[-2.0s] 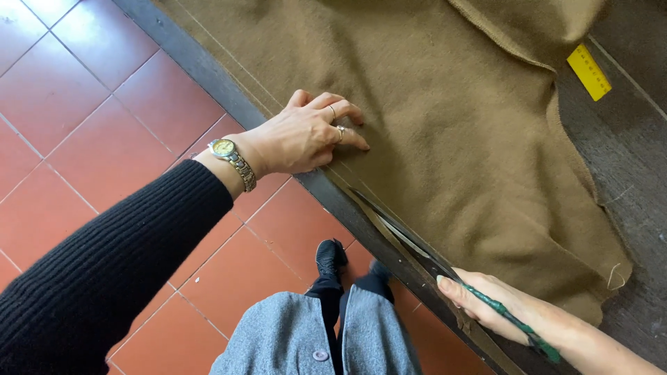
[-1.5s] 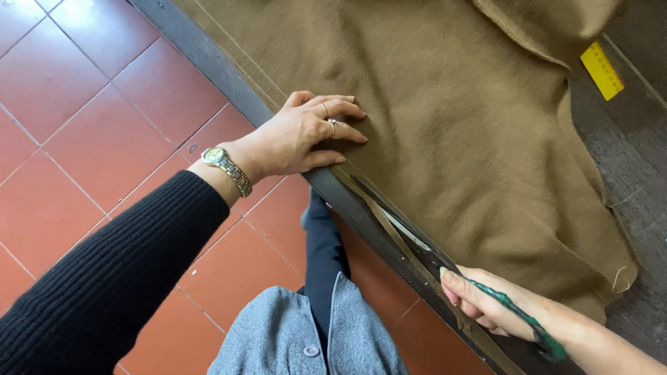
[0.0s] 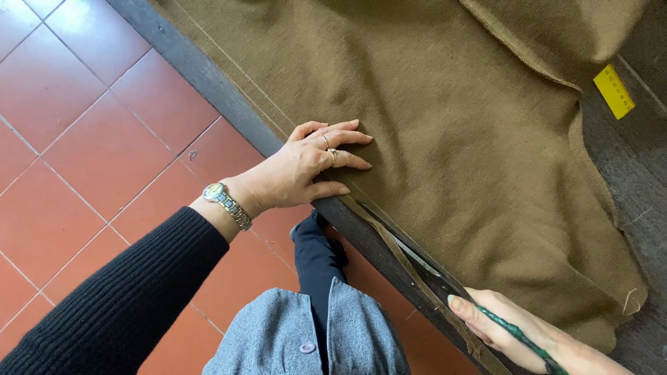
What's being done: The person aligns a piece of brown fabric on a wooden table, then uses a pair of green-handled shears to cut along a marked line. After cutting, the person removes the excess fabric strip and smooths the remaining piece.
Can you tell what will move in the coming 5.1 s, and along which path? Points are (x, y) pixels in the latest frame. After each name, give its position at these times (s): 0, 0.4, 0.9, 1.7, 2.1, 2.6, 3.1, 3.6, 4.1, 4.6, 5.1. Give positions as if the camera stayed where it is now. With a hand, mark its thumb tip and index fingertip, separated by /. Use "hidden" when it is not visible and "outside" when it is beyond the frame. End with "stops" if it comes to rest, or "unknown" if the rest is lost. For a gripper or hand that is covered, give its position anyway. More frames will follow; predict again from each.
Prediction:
green-handled shears: (450, 290) (450, 290) (449, 287) (434, 275) (433, 275) (431, 275) (415, 257) (412, 254) (414, 253) (414, 256) (404, 245)
large brown fabric piece: (459, 141) (456, 138) (454, 134) (448, 127) (444, 120) (439, 115) (436, 106) (433, 102) (431, 101) (431, 107) (424, 79)
left hand: (350, 192)/(369, 169) (349, 192)/(370, 171) (342, 169)/(370, 170) (338, 167)/(369, 170) (322, 150)/(346, 149) (312, 141)/(330, 140) (308, 149)/(326, 139) (308, 149)/(326, 139) (308, 149)/(326, 140) (291, 132)/(316, 132) (293, 137)/(311, 125)
right hand: (456, 306)/(474, 322) (471, 349)/(454, 315) (448, 296)/(473, 325) (428, 284)/(452, 310) (433, 287)/(448, 308) (432, 281)/(445, 309) (416, 262)/(431, 294) (412, 262)/(437, 287) (412, 262)/(439, 285) (413, 262)/(439, 290) (397, 246)/(413, 271)

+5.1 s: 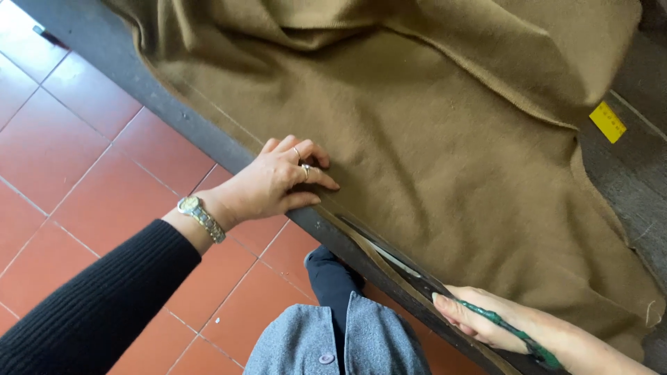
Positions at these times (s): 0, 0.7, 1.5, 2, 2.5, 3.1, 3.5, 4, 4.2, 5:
green-handled shears: (438, 292) (432, 290) (412, 276) (412, 277) (395, 261) (404, 266) (393, 254) (399, 265) (394, 262) (382, 254)
large brown fabric piece: (438, 141) (425, 124) (410, 121) (410, 118) (406, 114) (401, 106) (395, 104) (393, 104) (395, 106) (377, 93)
left hand: (321, 203)/(336, 190) (321, 198)/(336, 187) (281, 206)/(303, 192) (284, 203)/(305, 190) (261, 197)/(282, 181) (283, 185)/(302, 171) (274, 189)/(291, 178) (271, 193)/(288, 180) (271, 193)/(288, 181) (221, 168)/(252, 150)
right hand: (432, 295)/(449, 315) (455, 326)/(422, 297) (405, 284)/(382, 286) (404, 287)/(422, 316) (385, 268)/(364, 257) (407, 287)/(411, 296) (392, 272)/(372, 252) (411, 287)/(394, 262) (410, 294)/(394, 257) (392, 260)/(400, 278)

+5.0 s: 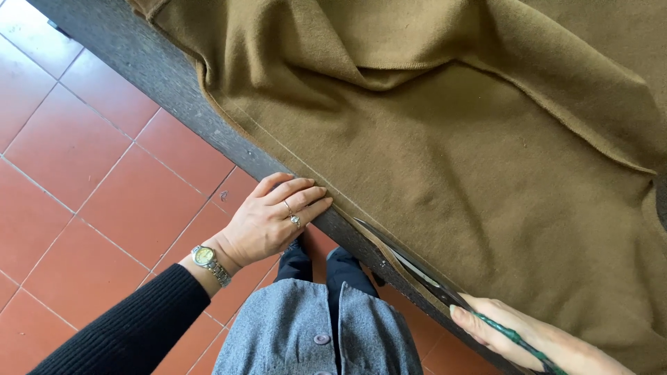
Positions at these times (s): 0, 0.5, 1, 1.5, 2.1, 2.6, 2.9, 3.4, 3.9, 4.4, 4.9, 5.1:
green-handled shears: (450, 297) (448, 298) (453, 303) (436, 285) (434, 284) (433, 284) (425, 280) (433, 285) (411, 264) (415, 269) (409, 261) (404, 258)
left hand: (307, 229)/(330, 201) (309, 215)/(331, 198) (296, 202)/(321, 189) (295, 163)/(317, 159) (310, 167)/(333, 156) (299, 191)/(306, 183) (303, 195)/(304, 190) (309, 164)/(307, 155) stops
right hand: (464, 307)/(469, 322) (443, 309)/(433, 324) (462, 321)/(465, 329) (478, 317)/(445, 294) (485, 320)/(448, 294) (417, 302)/(414, 301) (459, 336)/(422, 288) (446, 302)/(428, 299) (427, 257)/(414, 257) (429, 257)/(434, 265) (398, 314)/(427, 332) (393, 275)/(430, 292)

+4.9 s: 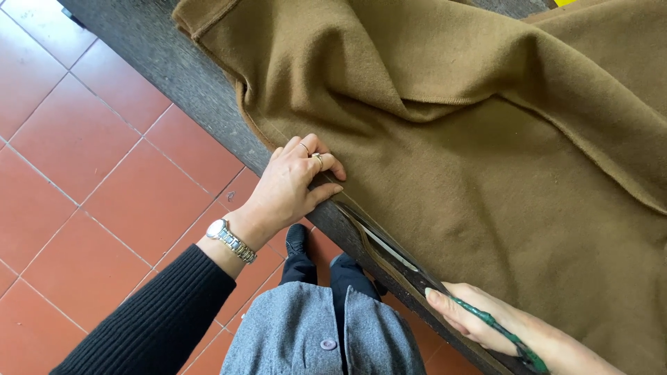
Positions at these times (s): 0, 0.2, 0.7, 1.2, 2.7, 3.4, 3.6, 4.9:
green-handled shears: (434, 289) (431, 287) (524, 349) outside outside outside stops
large brown fabric piece: (490, 172) (487, 175) (472, 166) (433, 156) (433, 156) (433, 179) (441, 182) (452, 186)
thin brown fabric strip: (425, 309) (425, 309) (425, 309) outside outside stops
left hand: (340, 189)/(336, 179) (340, 189)/(338, 179) (356, 201)/(353, 192) (450, 335)/(452, 332) outside outside outside outside
right hand: (426, 346)/(453, 364) (423, 306)/(457, 325) outside/(510, 366) outside outside outside outside outside

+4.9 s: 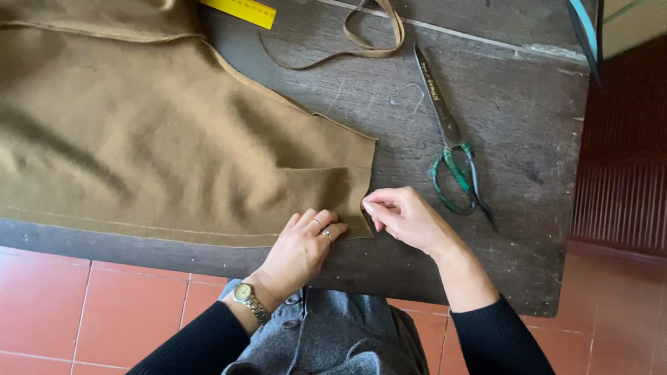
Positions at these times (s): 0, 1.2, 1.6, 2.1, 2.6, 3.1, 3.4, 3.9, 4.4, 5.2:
left hand: (328, 241)/(343, 232) (332, 243)/(355, 228) (331, 244)/(353, 232) (330, 240)/(349, 223) (328, 244)/(349, 232) (322, 242)/(344, 233) (321, 242)/(335, 240) (326, 242)/(333, 241) (338, 242)/(360, 228) (334, 248)/(350, 229)
right hand: (370, 207)/(360, 214) (354, 202)/(359, 203) (364, 208)/(368, 206) (373, 202)/(368, 195) (363, 202)/(347, 200) (358, 196)/(342, 197) (365, 190)/(349, 190) (362, 193)/(347, 192) (369, 190)/(353, 189) (374, 187)/(359, 189)

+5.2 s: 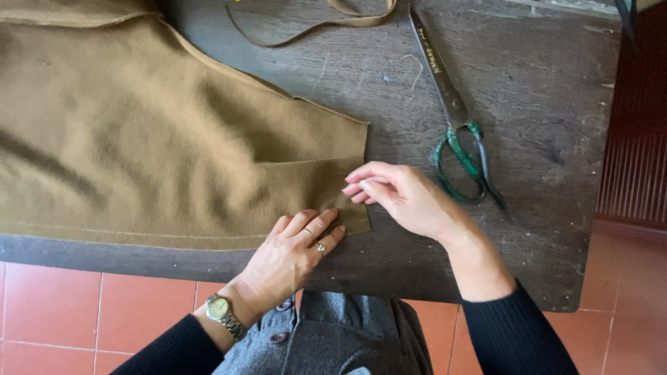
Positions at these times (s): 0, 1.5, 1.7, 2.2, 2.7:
large brown fabric piece: (141, 125) (78, 138) (67, 133) (119, 112) (119, 112)
left hand: (324, 251)/(341, 229) (158, 250)/(148, 207) (238, 249)/(251, 211) (292, 289)/(292, 255) (195, 184)/(215, 172)
right hand: (362, 183)/(347, 186) (332, 240)/(315, 200) (337, 239)/(314, 203) (349, 246)/(320, 209) (167, 27)/(150, 20)

